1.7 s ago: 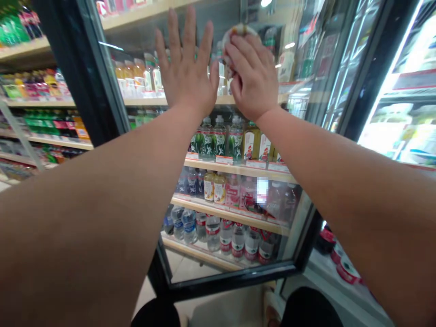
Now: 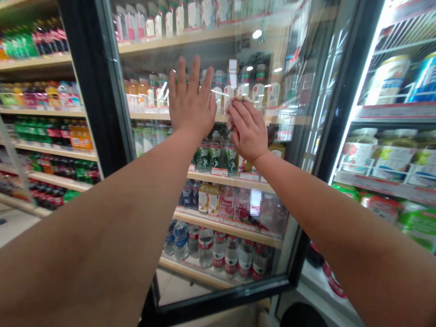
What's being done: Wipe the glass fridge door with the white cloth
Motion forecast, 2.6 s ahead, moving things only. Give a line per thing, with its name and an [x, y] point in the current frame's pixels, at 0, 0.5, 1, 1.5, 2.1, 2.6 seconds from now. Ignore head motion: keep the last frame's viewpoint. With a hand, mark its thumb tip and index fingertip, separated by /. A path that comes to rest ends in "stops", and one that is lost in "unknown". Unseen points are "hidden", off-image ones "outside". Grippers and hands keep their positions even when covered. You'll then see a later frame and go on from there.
white cloth: [238, 110] [244, 106] [235, 113] [241, 110] [235, 118] [236, 122]
left hand: [225, 108]/[218, 60] [223, 116]/[214, 59] [227, 116]/[213, 62] [219, 97]/[214, 70] [218, 103]/[213, 74] [216, 107]/[214, 73]
right hand: [236, 127]/[226, 106] [238, 126]/[233, 105] [234, 131]/[226, 110] [238, 130]/[233, 109] [234, 137]/[226, 117] [236, 139]/[228, 120]

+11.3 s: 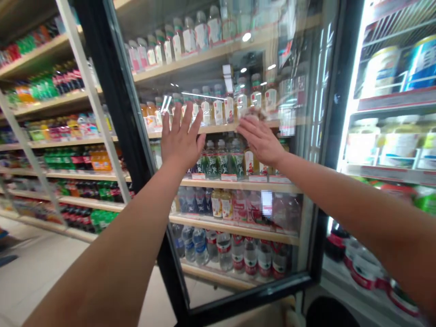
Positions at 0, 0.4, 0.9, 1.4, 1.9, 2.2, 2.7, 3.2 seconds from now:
white cloth: [253, 118] [242, 104] [285, 92] [256, 106] [273, 103] [267, 104] [272, 102] [262, 108]
right hand: [254, 130]/[242, 116] [247, 122]/[234, 109] [264, 110]/[261, 90] [250, 128]/[241, 112] [265, 120]/[259, 105] [263, 122]/[256, 108] [264, 118]/[259, 103] [252, 129]/[243, 115]

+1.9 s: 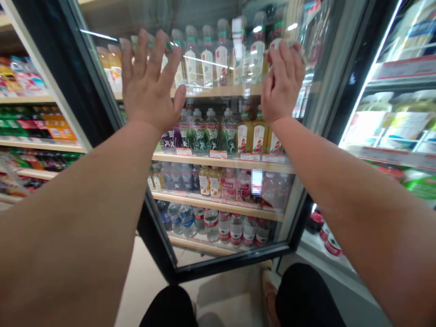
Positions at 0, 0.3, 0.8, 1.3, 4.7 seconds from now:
white cloth: [283, 51] [273, 54] [281, 49] [267, 56] hidden
right hand: [268, 78]/[262, 54] [265, 83]/[258, 61] [267, 75]/[263, 51] [250, 90]/[239, 67] unknown

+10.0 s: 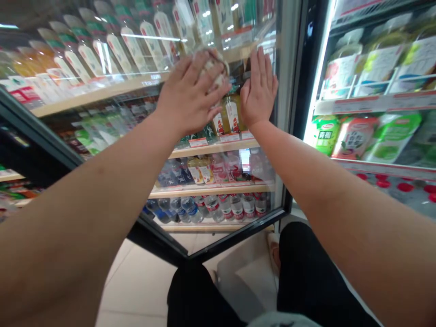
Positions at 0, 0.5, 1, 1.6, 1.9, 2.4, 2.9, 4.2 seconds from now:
white cloth: [210, 67] [194, 32] [203, 61] [211, 80] [212, 93] [167, 56] [210, 116] [185, 76]
left hand: [218, 101]/[227, 74] [204, 71]/[218, 49] [208, 78]/[216, 65] [214, 98]/[223, 88] [205, 107]/[219, 99] [185, 94]/[190, 73] [198, 116]/[210, 109] [198, 102]/[206, 97]
right hand: [252, 85]/[251, 54] [251, 86]/[248, 52] [250, 84]/[246, 52] [250, 84]/[246, 51] [251, 84]/[246, 52] [251, 84]/[246, 51] [250, 84]/[244, 49] [250, 86]/[243, 48]

